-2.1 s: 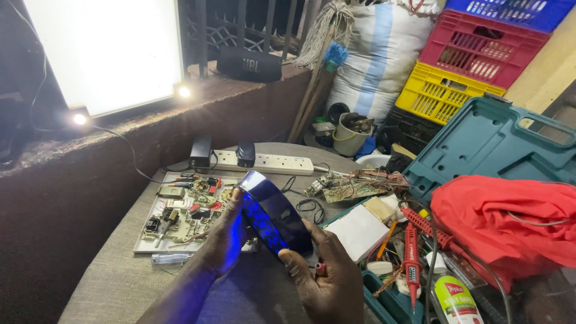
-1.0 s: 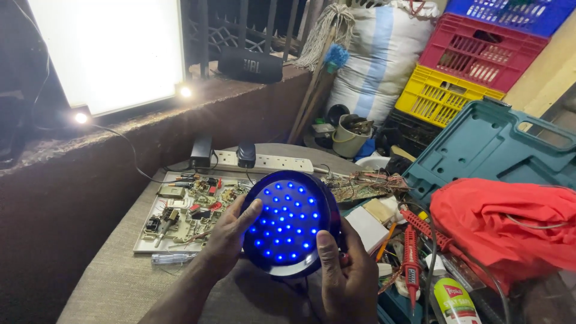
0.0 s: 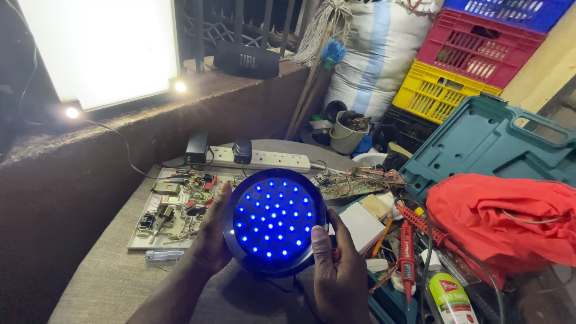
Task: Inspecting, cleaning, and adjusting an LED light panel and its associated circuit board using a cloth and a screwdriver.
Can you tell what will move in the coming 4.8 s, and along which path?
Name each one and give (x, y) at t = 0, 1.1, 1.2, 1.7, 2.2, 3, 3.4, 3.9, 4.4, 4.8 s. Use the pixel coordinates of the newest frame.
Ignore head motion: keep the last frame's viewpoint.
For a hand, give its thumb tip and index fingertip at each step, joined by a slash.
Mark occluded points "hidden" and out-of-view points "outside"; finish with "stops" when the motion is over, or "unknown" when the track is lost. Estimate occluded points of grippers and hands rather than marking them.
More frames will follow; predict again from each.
round blue LED light panel: (275, 222) (275, 224) (275, 224) (292, 228) (304, 229) (305, 228) (305, 228) (305, 228) (295, 224) (289, 221)
left hand: (224, 184)/(269, 190) (230, 187)/(270, 192) (227, 187)/(269, 192) (244, 196)/(279, 208) (262, 217)/(274, 189) (265, 221)/(271, 188) (265, 222)/(271, 189) (264, 222)/(270, 189) (245, 213)/(263, 185) (235, 205)/(261, 188)
right hand: (319, 231)/(324, 211) (320, 231)/(328, 211) (324, 229)/(323, 211) (348, 219)/(326, 245) (354, 219)/(347, 254) (356, 219)/(349, 252) (355, 219)/(350, 250) (356, 219)/(349, 249) (349, 219)/(329, 252) (346, 218)/(315, 258)

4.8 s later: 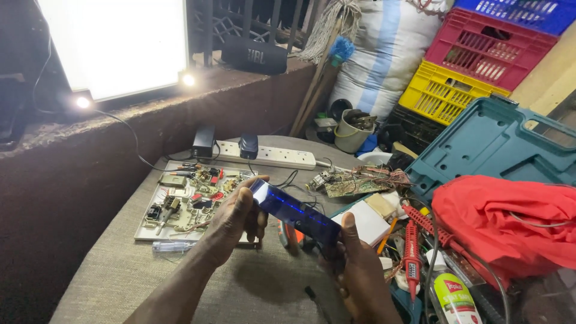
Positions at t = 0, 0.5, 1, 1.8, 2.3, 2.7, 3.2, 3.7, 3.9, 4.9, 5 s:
round blue LED light panel: (296, 214) (295, 213) (296, 215) (292, 215) (291, 215) (285, 220) (280, 221) (281, 223) (282, 223) stops
left hand: (244, 196)/(268, 181) (248, 188)/(261, 176) (246, 186)/(270, 193) (244, 182)/(266, 199) (246, 182)/(263, 168) (246, 184)/(257, 168) (238, 179)/(265, 177) (237, 179)/(263, 176) (239, 181)/(264, 178) (244, 182)/(269, 182) (245, 181)/(272, 182)
right hand: (353, 213)/(321, 252) (348, 215)/(314, 248) (350, 213)/(326, 258) (347, 214)/(316, 256) (343, 214)/(327, 221) (329, 222)/(330, 210) (323, 226)/(325, 207) (327, 224)/(326, 208) (329, 223)/(324, 208) (333, 218)/(331, 208) (334, 218)/(336, 211)

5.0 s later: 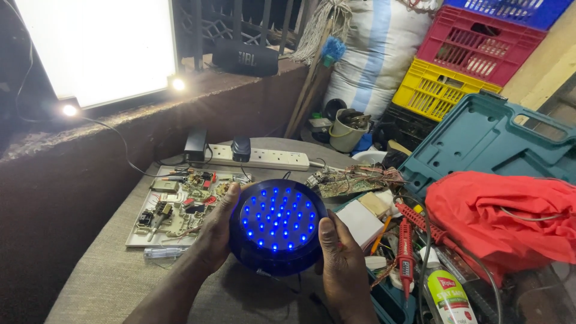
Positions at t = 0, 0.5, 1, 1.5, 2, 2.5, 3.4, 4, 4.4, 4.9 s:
right hand: (325, 219)/(329, 212) (327, 219)/(328, 208) (317, 222)/(325, 208) (316, 222)/(327, 208) (316, 221)/(323, 207) (316, 222)/(326, 209) stops

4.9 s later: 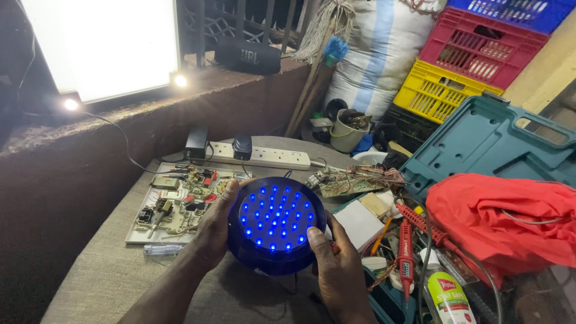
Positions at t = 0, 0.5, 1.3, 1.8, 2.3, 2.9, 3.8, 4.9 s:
left hand: (234, 183)/(259, 180) (248, 198)/(259, 180) (257, 213)/(258, 178) (256, 211)/(258, 177) (255, 210)/(257, 177) (227, 179)/(268, 189) (239, 190)/(272, 190) (229, 184)/(271, 190)
right hand: (314, 226)/(322, 209) (313, 227)/(321, 209) (314, 230)/(319, 208) (313, 230)/(318, 207) (313, 230)/(318, 207) (317, 229)/(321, 201) (326, 225)/(324, 201) (320, 226)/(323, 204)

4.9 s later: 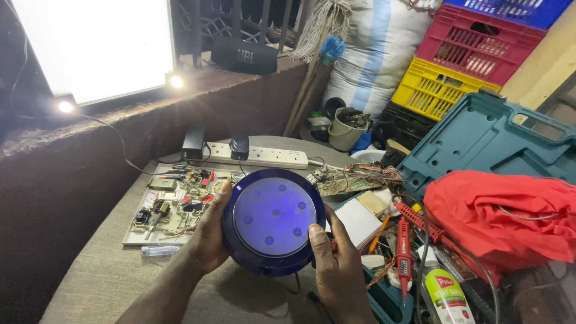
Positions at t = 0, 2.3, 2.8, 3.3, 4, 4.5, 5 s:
round blue LED light panel: (274, 221) (237, 293) (244, 308) (244, 308) (233, 304) (231, 302) outside
small red-handled screwdriver: (334, 245) (289, 276) hidden hidden (278, 302) (251, 263) (217, 278)
right hand: (317, 225)/(320, 203) (272, 274)/(274, 267) outside outside (234, 293)/(270, 275) (236, 261)/(236, 269) (200, 286)/(202, 271)

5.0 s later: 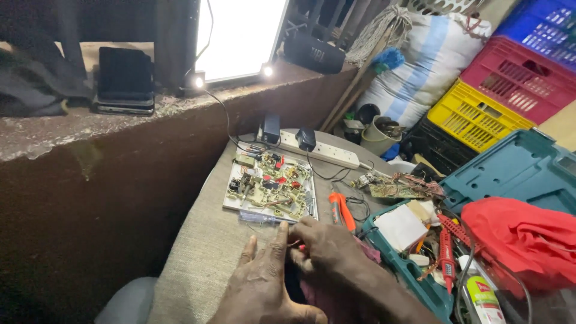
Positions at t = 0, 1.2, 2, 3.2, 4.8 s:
round blue LED light panel: (295, 286) (319, 269) (321, 254) (303, 250) (320, 271)
pinkish maroon cloth: (322, 293) (382, 292) (287, 312) (300, 309) (303, 314)
small red-handled screwdriver: (302, 248) (347, 304) (305, 264) (331, 260) (332, 321)
left hand: (327, 319)/(281, 224) (304, 272)/(295, 233) (278, 254)/(283, 223) (301, 273)/(298, 247) (280, 304)/(278, 304)
right hand: (290, 251)/(288, 239) (320, 304)/(329, 318) (285, 265)/(293, 284) (303, 247)/(296, 252) (325, 323)/(320, 323)

